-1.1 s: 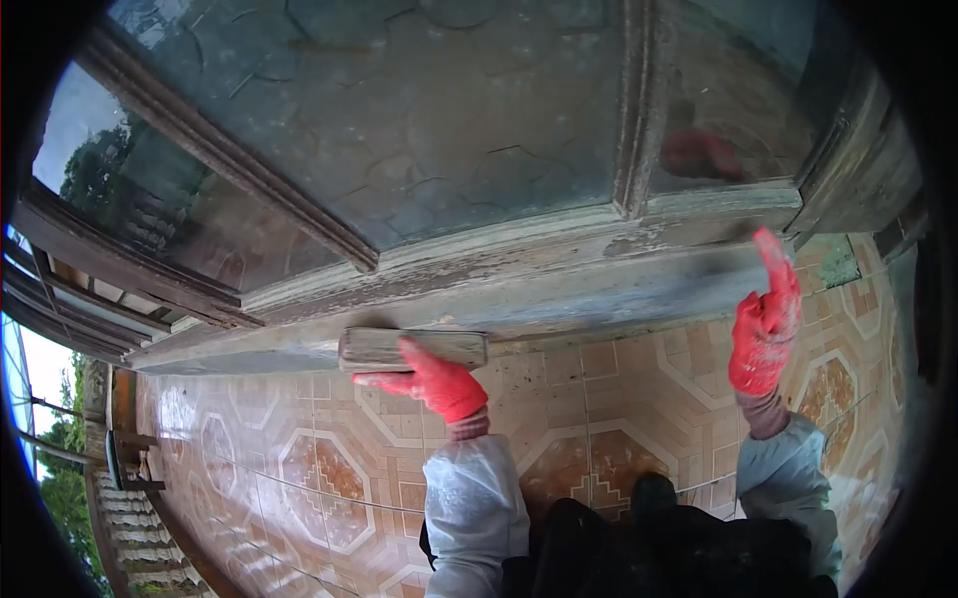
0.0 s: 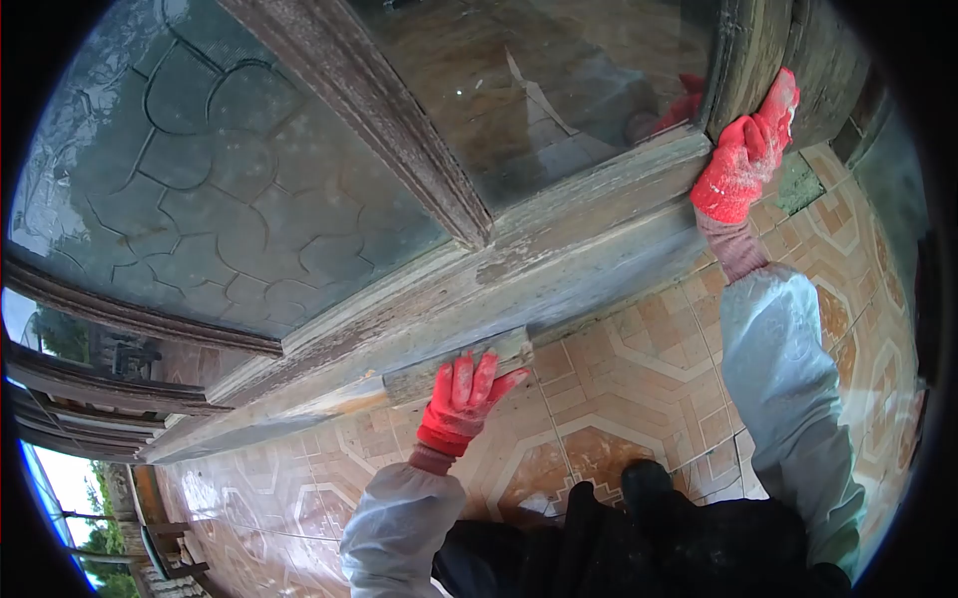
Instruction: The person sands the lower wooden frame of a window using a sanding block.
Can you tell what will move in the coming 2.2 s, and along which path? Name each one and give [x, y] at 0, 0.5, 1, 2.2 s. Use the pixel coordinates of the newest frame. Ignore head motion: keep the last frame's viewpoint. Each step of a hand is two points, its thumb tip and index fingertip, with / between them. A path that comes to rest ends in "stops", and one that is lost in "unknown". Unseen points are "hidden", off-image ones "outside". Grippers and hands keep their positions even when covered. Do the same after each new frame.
wooden sanding block: [458, 366] [432, 378] [432, 378] [479, 356]
left hand: [519, 374]/[529, 355] [494, 386]/[511, 369] [498, 385]/[495, 365] [518, 365]/[527, 350]
right hand: [732, 123]/[740, 115] [734, 124]/[740, 107] [744, 120]/[753, 95] [585, 332]/[572, 307]

